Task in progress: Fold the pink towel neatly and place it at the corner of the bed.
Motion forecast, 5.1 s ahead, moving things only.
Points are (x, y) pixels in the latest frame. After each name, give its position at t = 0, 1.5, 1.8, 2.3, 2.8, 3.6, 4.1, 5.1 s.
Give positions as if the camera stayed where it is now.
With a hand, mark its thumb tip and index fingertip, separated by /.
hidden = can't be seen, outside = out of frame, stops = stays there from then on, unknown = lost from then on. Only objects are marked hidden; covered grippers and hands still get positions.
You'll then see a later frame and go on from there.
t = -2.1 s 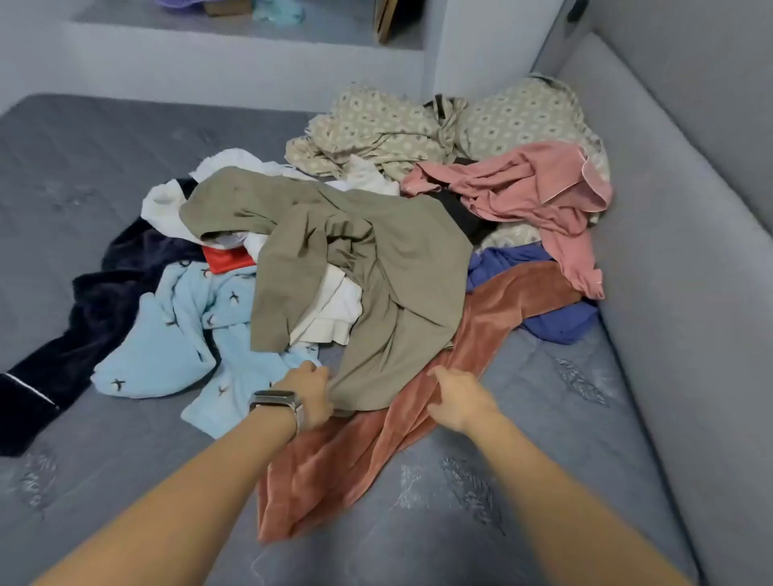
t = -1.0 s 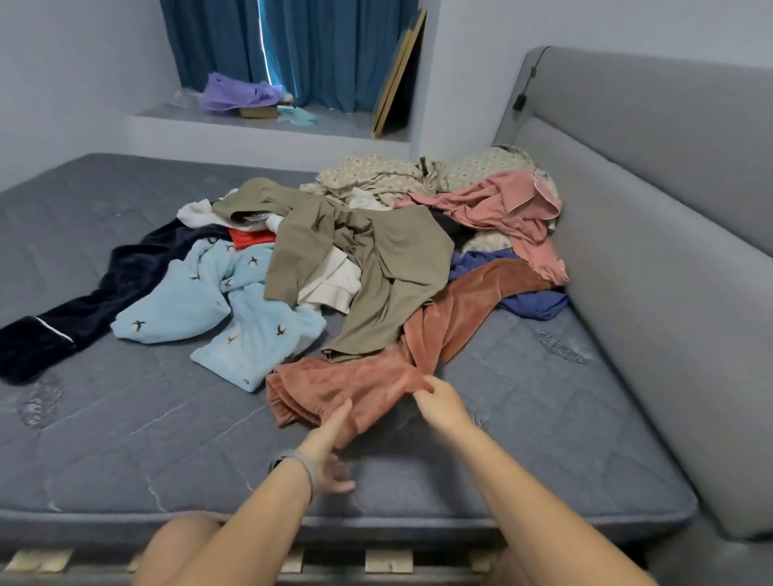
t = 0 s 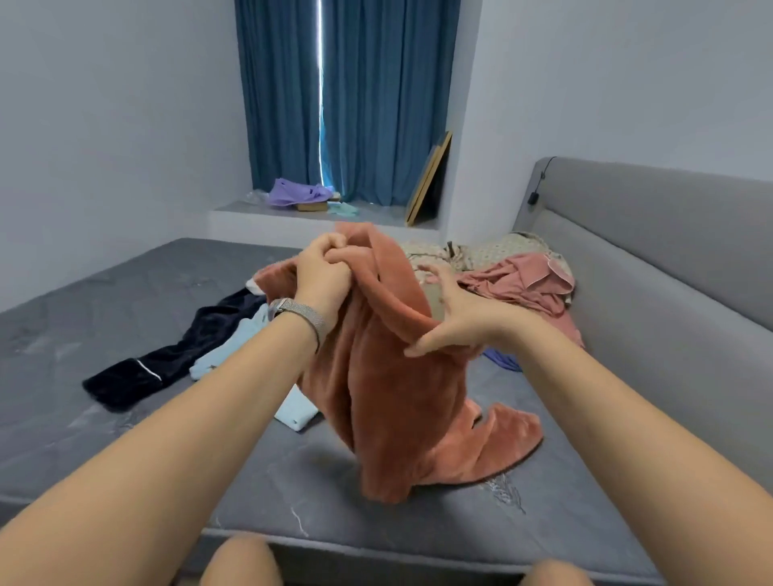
salmon-pink fleece pants (pink towel): (393, 381) (465, 486) (497, 427) (519, 429) (527, 425) (525, 463) (535, 457) (530, 465)
left hand: (350, 273)/(349, 256) (398, 440)/(373, 450) (441, 368)/(421, 350) (436, 452)/(427, 454) (455, 404)/(459, 408) (449, 483)/(450, 489) (493, 461)/(489, 469) (475, 492)/(476, 469)
right hand: (405, 342)/(419, 269) (496, 464)/(533, 450) (556, 413)/(564, 418) (553, 478)/(574, 452) (640, 505)/(626, 505) (661, 507)/(670, 512) (544, 543)/(540, 497) (539, 539)/(537, 510)

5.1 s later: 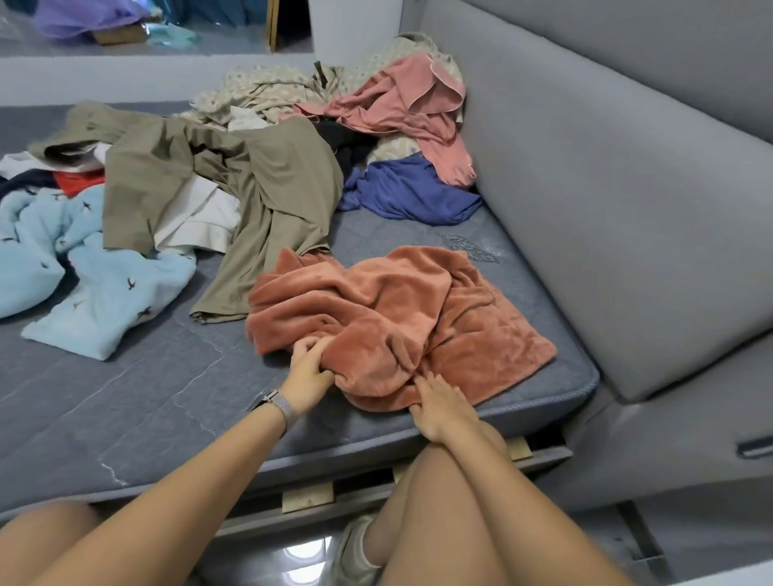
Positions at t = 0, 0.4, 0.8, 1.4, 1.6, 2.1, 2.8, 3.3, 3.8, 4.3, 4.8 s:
salmon-pink fleece pants (pink towel): (396, 329) (393, 326) (393, 329) (387, 339) (388, 337) (395, 334) (325, 341) (326, 349) (338, 352) stops
left hand: (331, 377)/(339, 347) (276, 316)/(262, 284) (288, 298)/(241, 294) (246, 399)/(270, 400) (250, 362)/(288, 363) (274, 346)/(269, 341) (136, 352)/(126, 342) (194, 384)/(171, 391) (203, 357)/(190, 352) (148, 348)/(163, 360) (105, 396)/(113, 400)
right hand: (413, 400)/(414, 368) (422, 387)/(417, 362) (405, 387)/(405, 374) (344, 346)/(350, 323) (330, 361)/(336, 344) (342, 350)/(346, 342) (333, 327)/(331, 331) (399, 351)/(442, 324) (469, 361)/(492, 340) (346, 391)/(353, 342) (273, 385)/(278, 329)

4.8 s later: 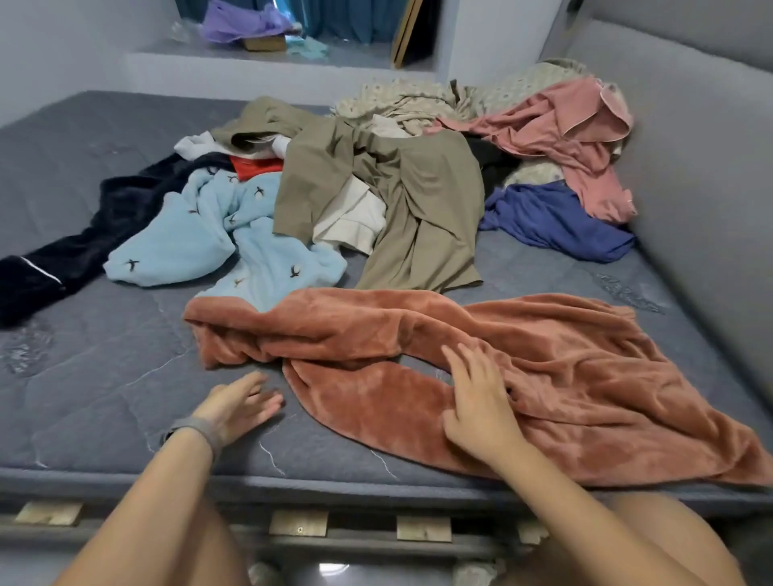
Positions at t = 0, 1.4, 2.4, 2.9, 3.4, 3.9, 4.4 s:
salmon-pink fleece pants (pink towel): (465, 375) (425, 374) (415, 388) (415, 388) (470, 360) (468, 373) (407, 389)
left hand: (270, 379)/(272, 384) (159, 358)/(138, 330) (358, 415)/(357, 365) (382, 334)/(378, 296) (381, 244)/(379, 238) (374, 320)/(371, 292) (341, 444)/(340, 418)
right hand: (441, 406)/(448, 346) (334, 436)/(319, 385) (461, 435)/(454, 412) (591, 309)/(564, 282) (616, 297)/(627, 284) (689, 332)/(686, 322) (703, 444)/(685, 432)

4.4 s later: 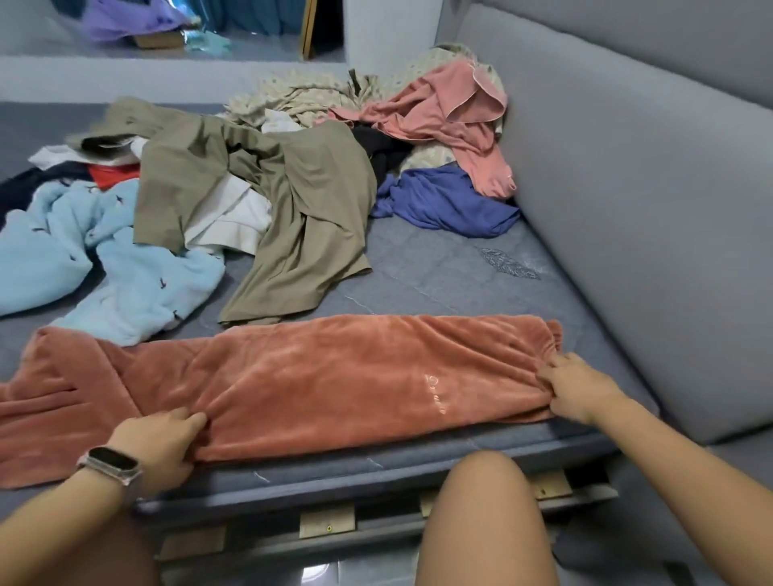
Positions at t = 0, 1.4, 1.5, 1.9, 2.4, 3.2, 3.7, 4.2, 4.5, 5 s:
salmon-pink fleece pants (pink towel): (290, 387) (320, 384) (320, 385) (354, 378) (355, 364) (326, 373) (341, 385) (344, 379) (347, 375) (338, 390)
left hand: (201, 456)/(207, 429) (356, 394)/(348, 377) (359, 385)/(351, 360) (375, 307)/(359, 311) (418, 369)/(412, 334) (359, 428)/(352, 423) (348, 319)/(332, 299) (339, 322)/(310, 322) (294, 301)/(285, 324) (297, 362)/(300, 363)
right hand: (555, 395)/(545, 387) (516, 295)/(533, 321) (507, 310)/(533, 319) (544, 331)/(547, 329) (498, 321)/(498, 302) (483, 295)/(486, 305) (460, 308)/(457, 305) (459, 302)/(459, 291) (397, 381)/(400, 351) (366, 383)/(371, 386)

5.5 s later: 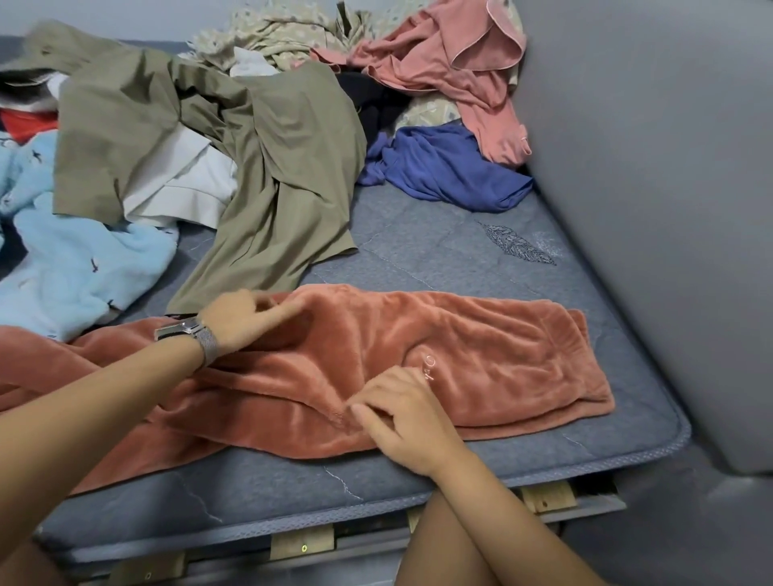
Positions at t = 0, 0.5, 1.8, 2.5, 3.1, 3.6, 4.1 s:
salmon-pink fleece pants (pink towel): (308, 372) (305, 363) (263, 388) (193, 396) (134, 404) (193, 398) (229, 395)
left hand: (304, 304)/(278, 323) (331, 399)/(330, 352) (26, 408)/outside outside outside outside outside
right hand: (354, 402)/(350, 407) (502, 327)/(535, 295) (299, 382)/(289, 338) outside/(15, 380) outside (28, 509)/outside (43, 505)/(17, 445)

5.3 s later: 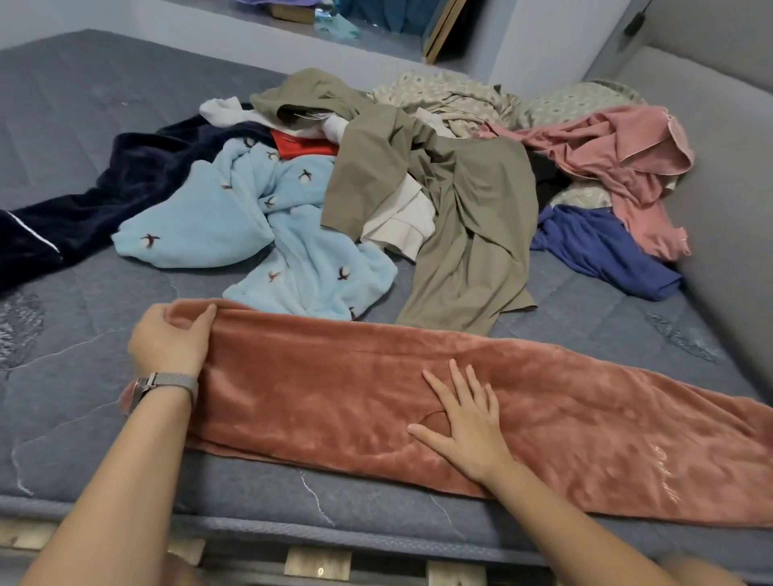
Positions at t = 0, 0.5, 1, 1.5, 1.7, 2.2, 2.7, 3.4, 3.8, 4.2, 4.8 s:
salmon-pink fleece pants (pink towel): (459, 408) (467, 412) (537, 423) (559, 428) (565, 430) (589, 430) (630, 429) (534, 413) (525, 413) (525, 415) (508, 412)
left hand: (210, 304)/(185, 318) (213, 362)/(125, 399) (385, 340)/(375, 344) (587, 474)/(614, 424) (555, 436)/(617, 429) (682, 455)/(643, 396) (581, 410)/(587, 403) (462, 370)/(425, 370) (427, 391)/(426, 354) (505, 336)/(485, 324) (500, 393)/(451, 345)
right hand: (411, 427)/(423, 369) (425, 397)/(422, 369) (726, 457)/outside outside outside/(772, 500) outside outside (451, 456)/(472, 435) (580, 364)/(592, 348) (524, 434)/(542, 358) (556, 388)/(565, 390)

